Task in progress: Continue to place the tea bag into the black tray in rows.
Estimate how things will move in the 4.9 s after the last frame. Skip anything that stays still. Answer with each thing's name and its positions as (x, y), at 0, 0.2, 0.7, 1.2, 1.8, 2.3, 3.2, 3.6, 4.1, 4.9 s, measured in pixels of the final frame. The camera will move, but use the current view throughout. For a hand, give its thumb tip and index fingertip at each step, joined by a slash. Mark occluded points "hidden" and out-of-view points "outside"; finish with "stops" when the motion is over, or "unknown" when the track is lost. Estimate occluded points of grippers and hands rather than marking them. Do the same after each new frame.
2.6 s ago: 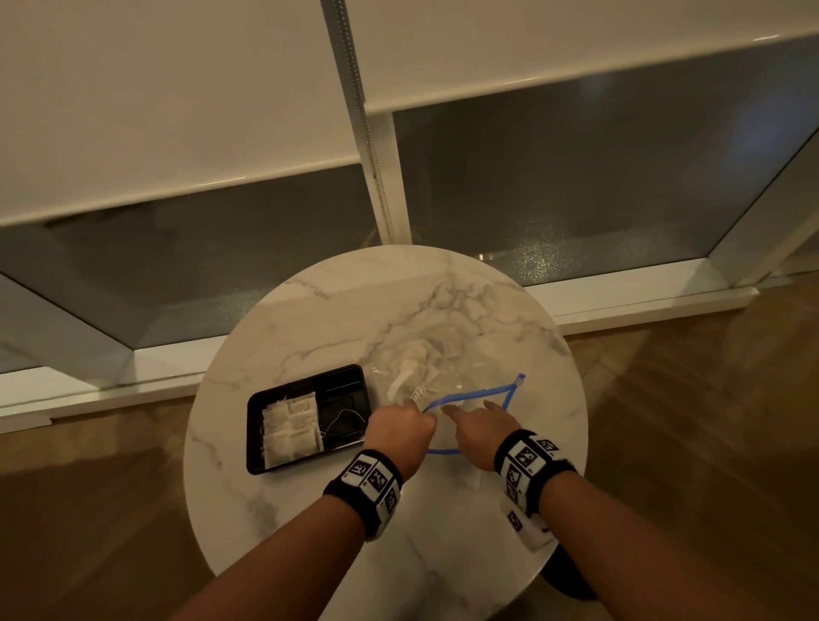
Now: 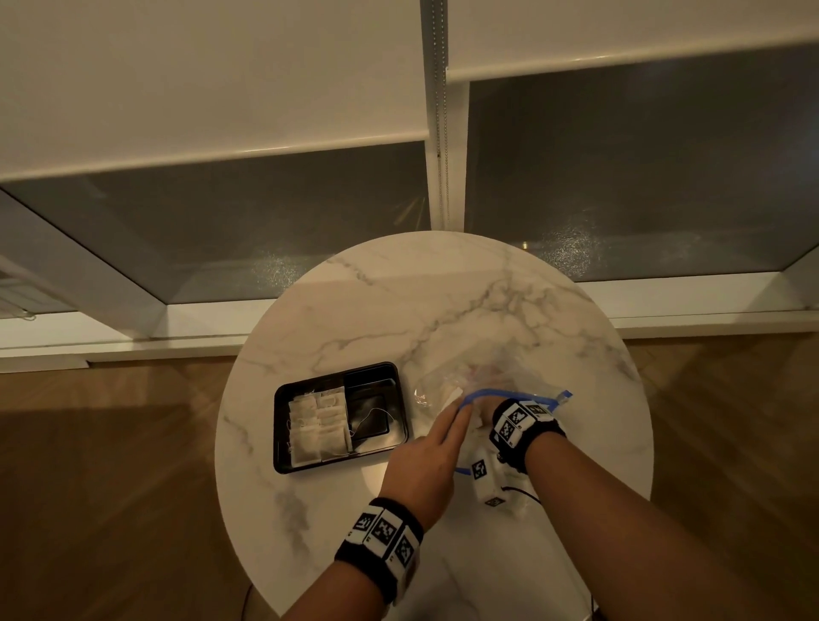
clear zip bag with blue seal: (481, 391) (491, 390) (540, 407) (503, 383) (524, 371) (496, 398) (505, 400) stops
bunch of white tea bags: hidden hidden hidden (508, 392) (518, 392) (544, 434) (390, 458) (336, 459) (292, 457) (271, 421)
left hand: (432, 468)/(465, 402) (432, 464)/(464, 397) (450, 465)/(466, 391) (459, 455)/(484, 389) (463, 403)/(481, 344) (477, 479)/(495, 451) (397, 453)/(406, 451) (334, 457)/(348, 446) (292, 455)/(310, 447) (266, 414)/(291, 412)
right hand: (470, 411)/(466, 418) (479, 409)/(479, 415) (504, 408)/(504, 411) (504, 393)/(513, 387) (538, 404)/(541, 405) (570, 438)/(586, 444) (415, 451)/(418, 453) (365, 442)/(365, 442) (340, 437)/(333, 433) (278, 507)/(286, 450)

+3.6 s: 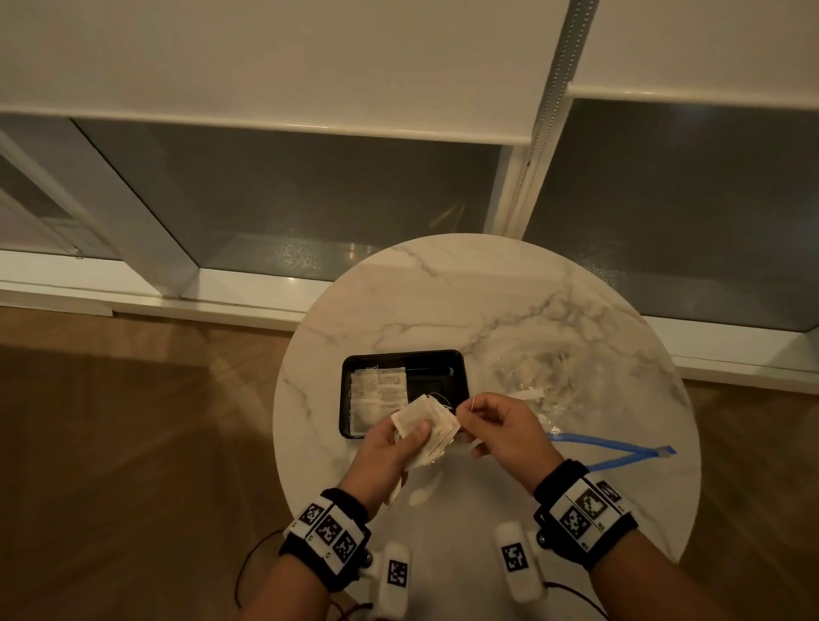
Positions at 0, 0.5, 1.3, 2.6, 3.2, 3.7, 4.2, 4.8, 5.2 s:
bunch of white tea bags: (426, 426) (379, 419) (378, 380) (311, 373) (324, 384) (325, 383) (332, 381) (363, 379) (365, 381)
white tea bag: hidden hidden hidden (429, 388) (417, 378) (417, 375) (417, 375) (397, 354) hidden
left hand: (426, 424)/(435, 416) (381, 417)/(395, 413) (376, 372)/(395, 375) (309, 361)/(322, 370) (325, 376)/(338, 375) (326, 375)/(337, 370) (334, 374)/(343, 369) (366, 376)/(375, 369) (363, 383)/(373, 372)
right hand: (458, 415)/(456, 415) (426, 408)/(420, 403) (365, 463)/(371, 413) (437, 392)/(424, 383) (435, 373)/(419, 373) (430, 373)/(434, 366) (427, 371)/(438, 364) (389, 374)/(387, 376) (400, 364)/(396, 369)

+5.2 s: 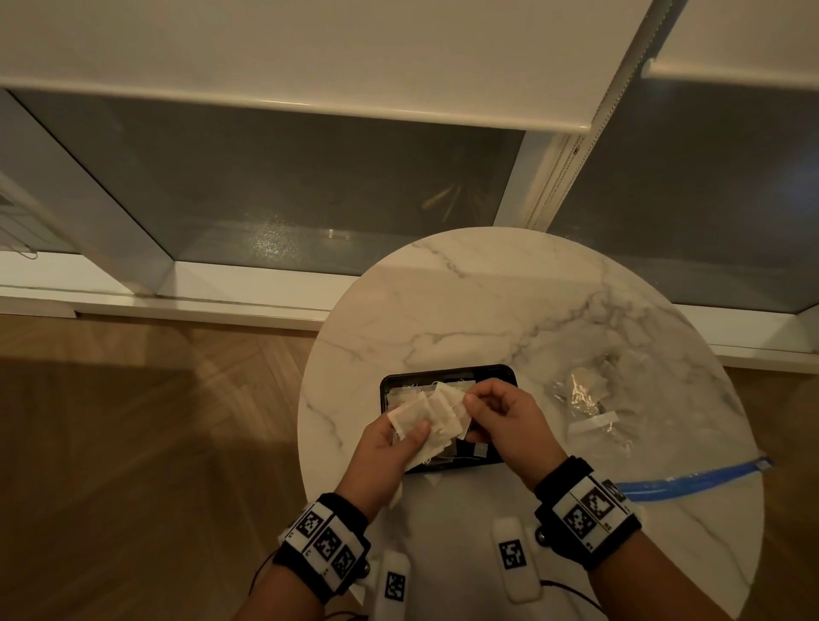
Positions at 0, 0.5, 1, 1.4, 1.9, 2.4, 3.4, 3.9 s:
bunch of white tea bags: (426, 420) (418, 418) (389, 426) (391, 427) (387, 422) (386, 422) (391, 418) (416, 410)
white tea bag: (453, 401) (456, 393) (473, 401) (464, 399) (462, 402) (462, 400) (463, 397) hidden
left hand: (426, 423)/(432, 407) (420, 419)/(426, 406) (391, 422)/(393, 416) (392, 427)/(393, 420) (386, 422)/(388, 412) (386, 420)/(388, 410) (391, 417)/(393, 410) (421, 412)/(424, 397)
right hand: (467, 399)/(462, 405) (462, 403)/(464, 374) (493, 397)/(480, 396) (486, 396)/(473, 395) (484, 393)/(474, 390) (468, 410)/(476, 398) (474, 394)/(484, 377) (444, 405)/(442, 405)

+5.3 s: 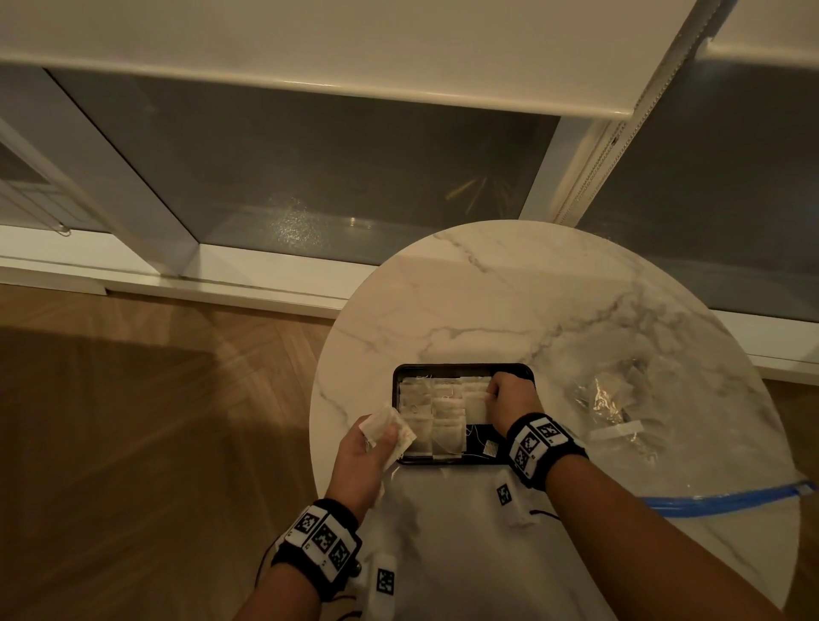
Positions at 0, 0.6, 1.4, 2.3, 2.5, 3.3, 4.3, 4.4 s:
bunch of white tea bags: (389, 431) (393, 428) (434, 429) (410, 434) (399, 431) stops
white tea bag: hidden hidden (445, 422) (497, 417) (505, 418) (480, 413) stops
left hand: (393, 425)/(395, 418) (397, 422)/(399, 415) (454, 441)/(443, 423) (415, 424)/(414, 422) (401, 420)/(401, 418) stops
right hand: (498, 392)/(493, 397) (502, 390)/(496, 384) (461, 444)/(462, 442) (506, 417)/(512, 407) (512, 424)/(514, 406) (503, 406)/(499, 416) (483, 397)/(492, 420) (484, 399)/(490, 415)

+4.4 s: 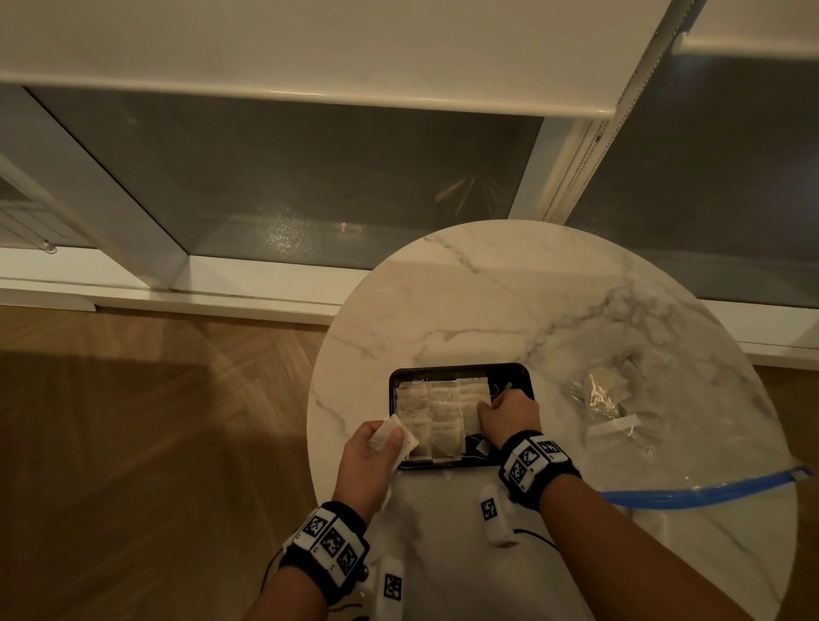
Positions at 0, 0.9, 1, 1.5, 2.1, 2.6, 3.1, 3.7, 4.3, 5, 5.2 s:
bunch of white tea bags: (395, 438) (395, 436) (395, 436) (415, 430) (403, 441) (401, 441) (403, 439) (403, 440) (404, 435) hidden hidden
white tea bag: hidden hidden hidden (423, 423) (482, 407) (476, 426) (477, 422) (474, 422) (474, 419) hidden hidden
white tea bag: hidden hidden hidden hidden hidden hidden hidden hidden hidden (444, 427) (467, 419)
left hand: (398, 428)/(397, 427) (399, 428)/(397, 428) (399, 429)/(397, 428) (411, 416)/(423, 415) (399, 424)/(411, 427) (396, 425)/(407, 426) (397, 424)/(407, 424) (398, 424)/(407, 426) (399, 421)/(411, 423) (441, 422)/(442, 417) (428, 418)/(430, 417)
right hand: (481, 400)/(488, 416) (480, 422)/(488, 417) (482, 420)/(490, 417) (430, 426)/(432, 423) (500, 398)/(494, 401) (497, 420)/(484, 418) (494, 413)/(487, 408) (479, 434)/(480, 403) (485, 426)/(484, 398) (454, 428)/(455, 420) (478, 412)/(475, 409)

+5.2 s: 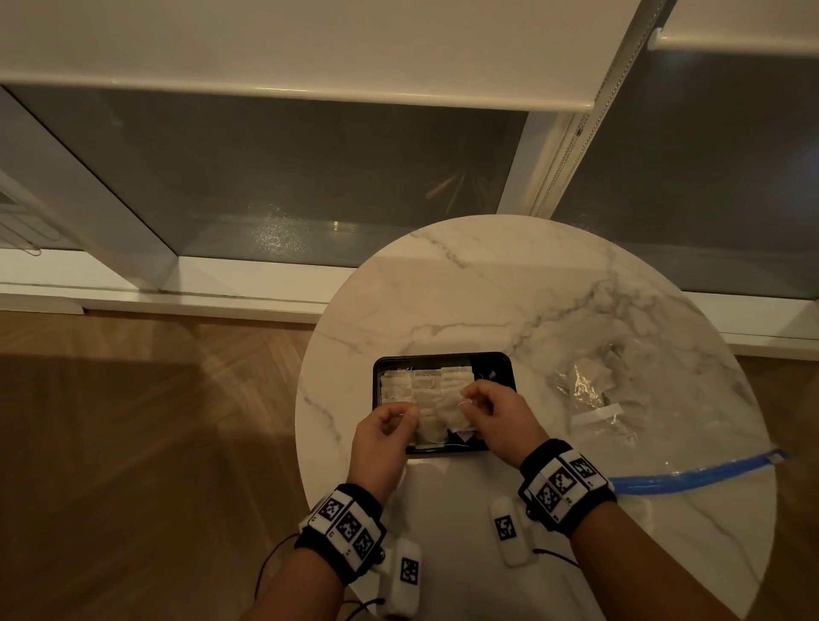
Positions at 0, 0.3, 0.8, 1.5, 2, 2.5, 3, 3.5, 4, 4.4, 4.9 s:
left hand: (413, 411)/(416, 410) (383, 413)/(375, 408) (390, 431)/(366, 412) (391, 434)/(368, 411) (392, 434)/(370, 410) (391, 436)/(371, 411) (393, 438)/(372, 413) (391, 436)/(375, 410) (366, 415)/(364, 414) (367, 410)/(379, 418) (607, 488)/(591, 458)
right hand: (463, 404)/(460, 401) (485, 404)/(473, 398) (468, 411)/(466, 397) (483, 404)/(469, 397) (479, 391)/(468, 389) (459, 424)/(474, 392) (456, 424)/(465, 393) (454, 419)/(462, 392) (470, 405)/(474, 388) (489, 418)/(488, 410) (625, 504)/(613, 497)

